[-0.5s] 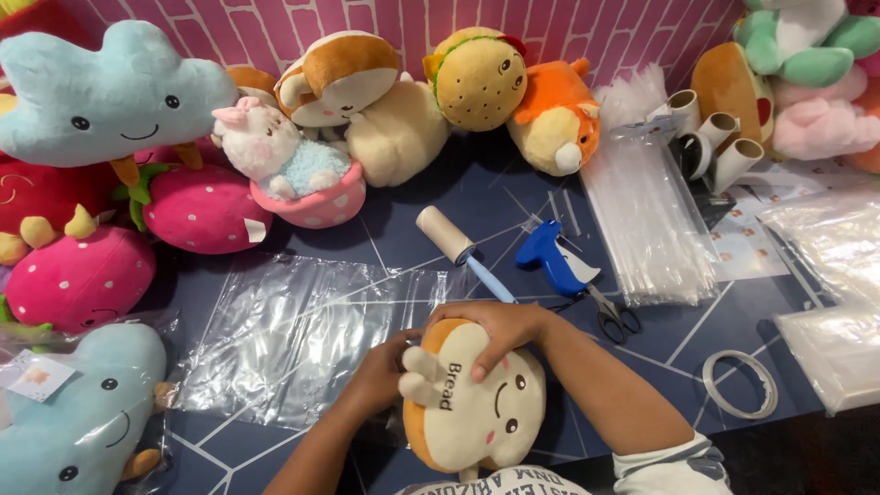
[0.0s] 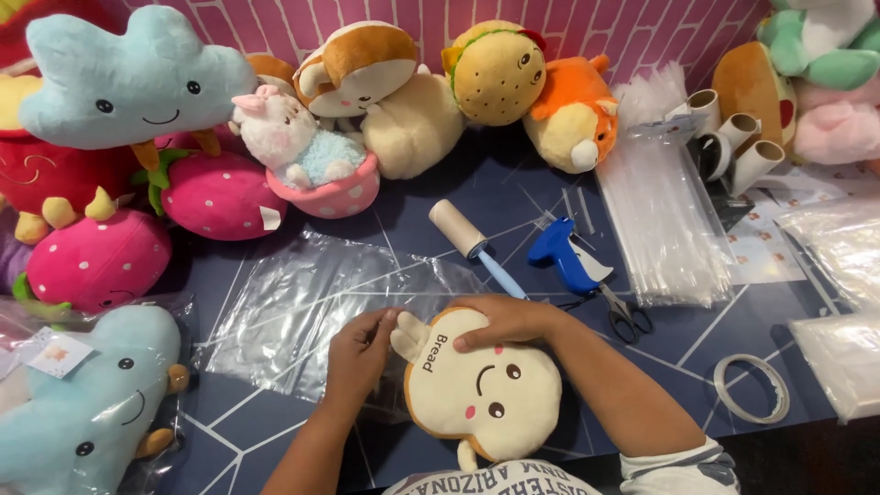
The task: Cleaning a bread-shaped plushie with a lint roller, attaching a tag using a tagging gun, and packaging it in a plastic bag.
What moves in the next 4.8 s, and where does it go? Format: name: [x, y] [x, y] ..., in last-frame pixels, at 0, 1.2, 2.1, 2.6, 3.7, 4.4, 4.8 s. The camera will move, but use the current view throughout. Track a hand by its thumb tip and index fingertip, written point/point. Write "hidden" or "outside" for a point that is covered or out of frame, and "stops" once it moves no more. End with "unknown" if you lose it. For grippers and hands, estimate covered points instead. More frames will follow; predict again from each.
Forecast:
bread-shaped plushie: [481, 385] [452, 374] [443, 377] [447, 381] [407, 350] [397, 336] [388, 321]
clear plastic bag: [330, 319] [334, 299] [315, 310] [316, 315] [331, 312] [346, 313] [366, 317]
left hand: [393, 309]/[400, 306] [373, 379]/[384, 354] [377, 405]/[386, 385] [388, 408]/[375, 385] [394, 411]/[387, 391] [387, 401]/[389, 391] [435, 427]/[437, 404]
right hand: [452, 347]/[440, 322] [436, 318]/[437, 293] [467, 325]/[438, 297] [486, 357]/[454, 307] [468, 376]/[455, 323] [450, 368]/[445, 320] [462, 323]/[476, 286]

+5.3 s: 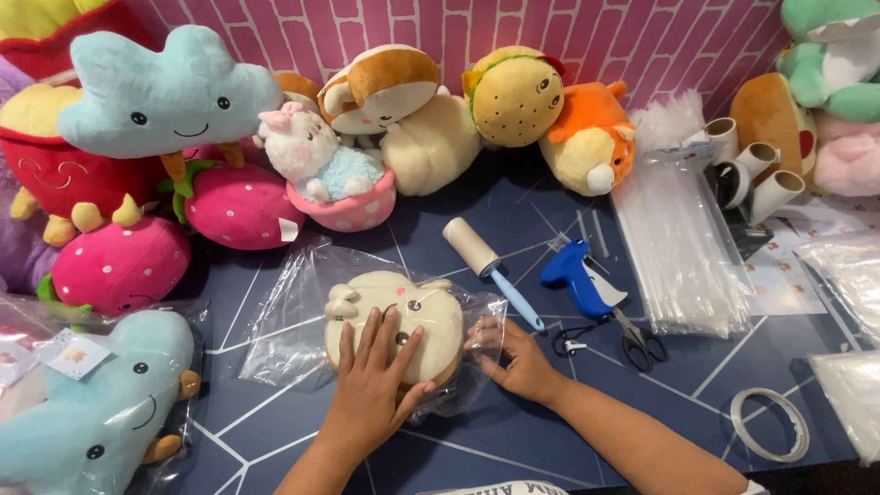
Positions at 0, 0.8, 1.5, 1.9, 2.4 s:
bread-shaped plushie: [393, 334] [395, 331] [387, 328] [382, 328] [374, 335]
clear plastic bag: [371, 330] [377, 331] [386, 335] [386, 338] [388, 342]
left hand: [432, 384]/[422, 330] [428, 374]/[414, 310] [385, 337]/[376, 298] [367, 350]/[311, 293] [378, 361]/[335, 305]
right hand: [476, 358]/[467, 348] [461, 369]/[461, 331] [482, 356]/[472, 330] [459, 359]/[455, 336] [458, 383]/[439, 343]

